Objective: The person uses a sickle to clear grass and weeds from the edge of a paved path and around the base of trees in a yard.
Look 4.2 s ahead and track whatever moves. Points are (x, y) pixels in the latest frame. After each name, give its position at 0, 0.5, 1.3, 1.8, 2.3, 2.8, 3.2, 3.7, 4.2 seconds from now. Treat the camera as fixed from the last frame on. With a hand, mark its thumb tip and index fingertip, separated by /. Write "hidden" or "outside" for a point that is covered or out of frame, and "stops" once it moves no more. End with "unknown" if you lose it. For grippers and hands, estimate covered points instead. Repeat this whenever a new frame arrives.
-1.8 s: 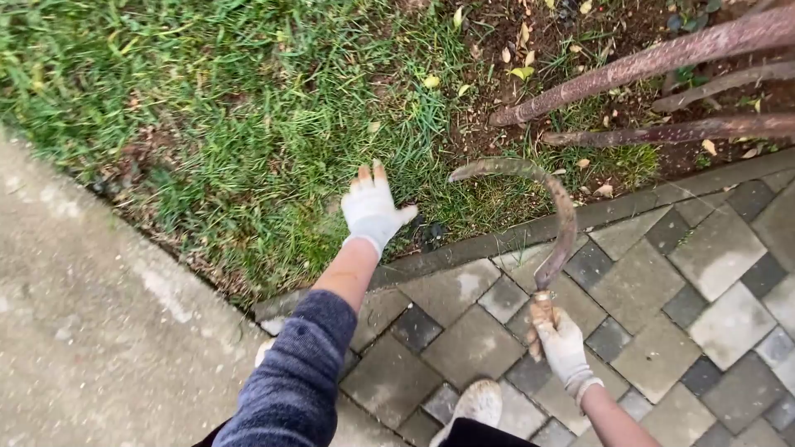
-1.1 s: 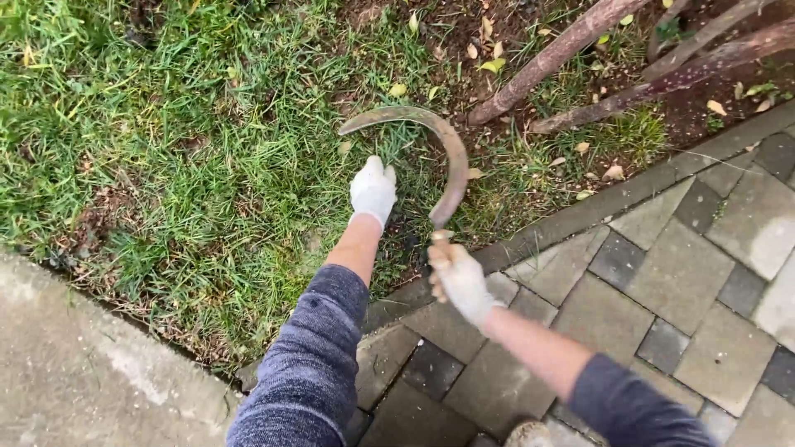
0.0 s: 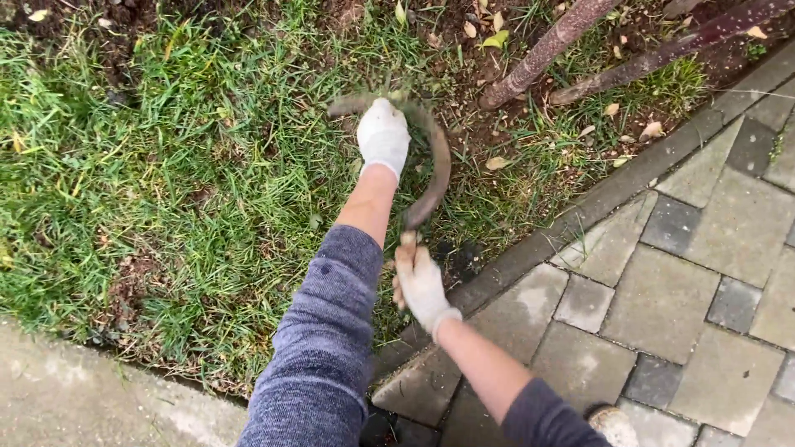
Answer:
curved sickle with wooden handle: (441, 168) (440, 181) (360, 197) (390, 264) (444, 188) (448, 270) (473, 228) (473, 223) (487, 232)
left hand: (394, 114)/(394, 119) (312, 186)/(289, 182) (312, 218)/(307, 236) (312, 228)/(313, 227) (417, 213)/(405, 205) (387, 222)/(386, 224) (389, 241)/(350, 248) (403, 253)/(393, 263) (409, 253)/(398, 248)
right hand: (401, 245)/(393, 263) (400, 273)/(399, 283) (359, 280)/(371, 290) (405, 343)/(420, 351) (433, 273)/(436, 291) (442, 368)/(445, 377) (455, 319)/(458, 335) (496, 311)/(507, 313) (516, 312)/(529, 314)

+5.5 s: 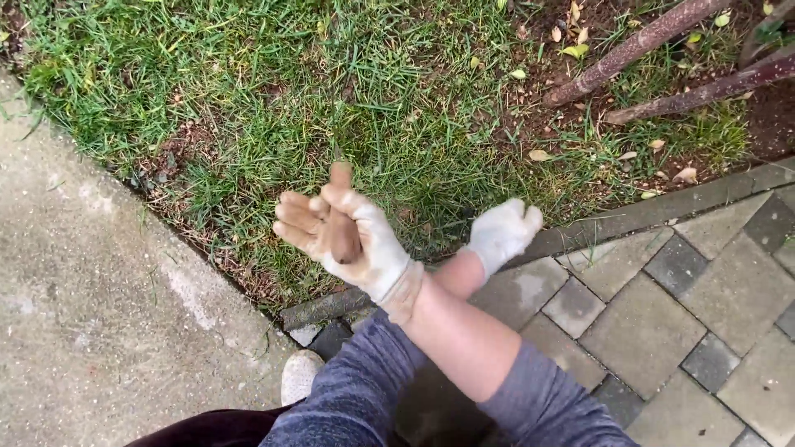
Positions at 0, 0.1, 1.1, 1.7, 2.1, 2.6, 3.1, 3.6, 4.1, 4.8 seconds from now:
curved sickle with wooden handle: (340, 137) (352, 131) (494, 119) (488, 151) (563, 182) (527, 189) (481, 226) (445, 242) (487, 194) (387, 239)
left hand: (536, 225)/(526, 222) (544, 230)/(529, 238) (441, 207)/(396, 177) (406, 181)/(397, 189) (417, 185)/(404, 187) (435, 203)/(426, 217) (430, 207)/(427, 215) (417, 210)/(417, 204) (357, 151)/(329, 111) (345, 152)/(330, 149)
right hand: (323, 190)/(318, 203) (333, 193)/(328, 199) (490, 209)/(501, 210) (494, 233)/(508, 237) (568, 261)/(574, 264) (523, 271)/(530, 271) (475, 302)/(489, 307) (414, 320)/(421, 331) (435, 264)/(430, 282) (367, 317)/(371, 334)

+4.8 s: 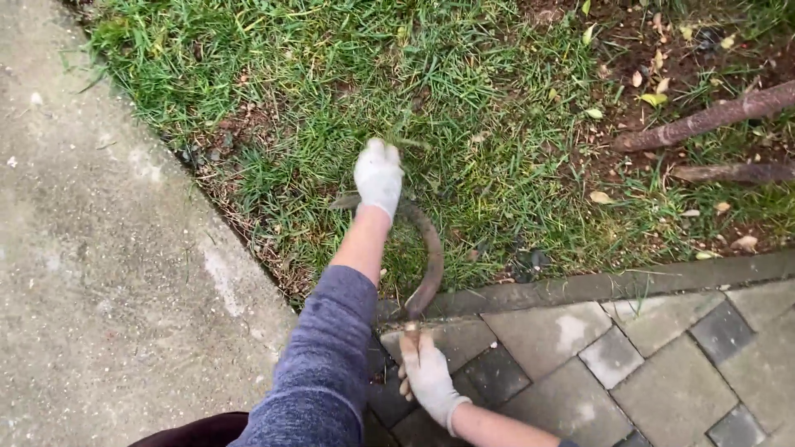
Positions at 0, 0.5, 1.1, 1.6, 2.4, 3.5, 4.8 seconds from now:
curved sickle with wooden handle: (435, 258) (464, 144) (445, 208) (523, 235) (459, 300) (440, 306) (317, 180)
left hand: (402, 161)/(387, 156) (367, 138)/(365, 134) (394, 111)/(398, 71) (447, 234)/(410, 249) (428, 272)/(435, 262) (369, 288)/(370, 292) (276, 179)/(269, 179)
right hand: (405, 336)/(404, 352) (417, 218)/(420, 231) (401, 275)/(396, 288) (505, 309)/(504, 326) (432, 377)/(434, 365) (450, 382)/(446, 393) (301, 263)/(310, 271)

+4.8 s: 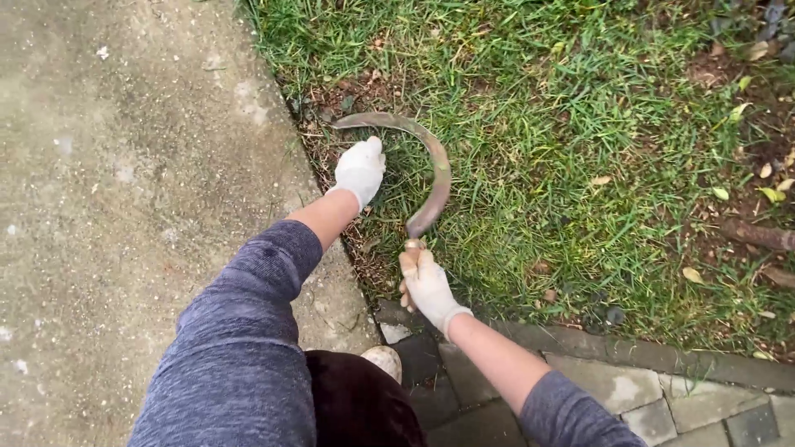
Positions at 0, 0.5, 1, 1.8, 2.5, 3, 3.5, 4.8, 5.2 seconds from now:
curved sickle with wooden handle: (442, 180) (456, 278) (587, 270) (557, 270) (565, 270) outside hidden hidden hidden
left hand: (382, 159)/(374, 156) (390, 149)/(383, 152) (378, 305)/(355, 295) (347, 287)/(348, 285) (399, 324)/(393, 328) outside unknown
right hand: (403, 260)/(406, 268) (439, 369)/(440, 375) (535, 355)/(543, 356) (525, 344)/(533, 344) (531, 358)/(543, 351) outside unknown

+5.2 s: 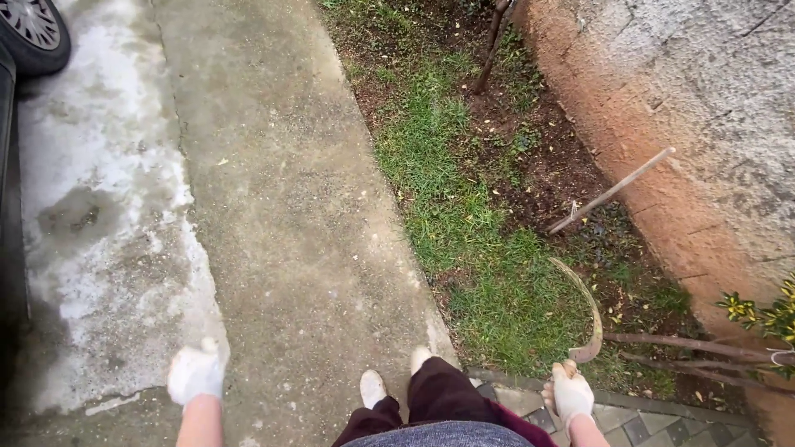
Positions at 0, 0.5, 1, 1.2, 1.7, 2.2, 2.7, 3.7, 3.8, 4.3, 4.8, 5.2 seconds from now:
curved sickle with wooden handle: (598, 323) (494, 199) (337, 98) (331, 85) (374, 65) (336, 12) outside outside outside outside outside outside
left hand: (207, 338)/(201, 363) (274, 171)/(254, 176) (221, 122)/(177, 125) (166, 135)/(123, 150) (61, 105)/(36, 131) outside outside outside outside outside outside outside
right hand: (556, 364)/(553, 379) (464, 237)/(465, 245) (339, 141)/(342, 146) (328, 119)/(333, 128) (354, 90)/(350, 106) (318, 35)/(316, 44) outside outside outside outside outside outside

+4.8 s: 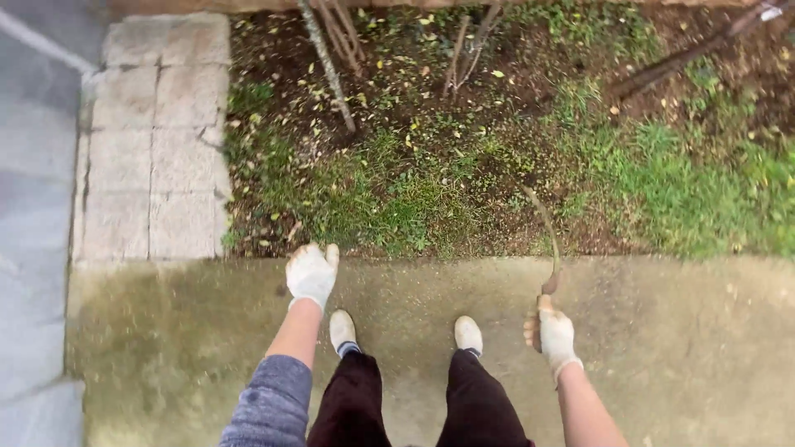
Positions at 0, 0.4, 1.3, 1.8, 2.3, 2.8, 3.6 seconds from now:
curved sickle with wooden handle: (554, 252) (489, 260) (431, 218) (404, 224) (405, 237) (448, 207) (398, 202)
left hand: (334, 247)/(315, 251) (359, 232)/(341, 232) (412, 216)/(397, 204) (401, 216)/(398, 216) (398, 219)/(398, 219) (428, 199)/(426, 195) (364, 206)/(353, 197)
right hand: (538, 299)/(530, 312) (474, 287)/(468, 303) (404, 246)/(402, 253) (385, 253)/(383, 261) (383, 265)/(382, 272) (419, 226)/(414, 231) (379, 232)/(378, 239)

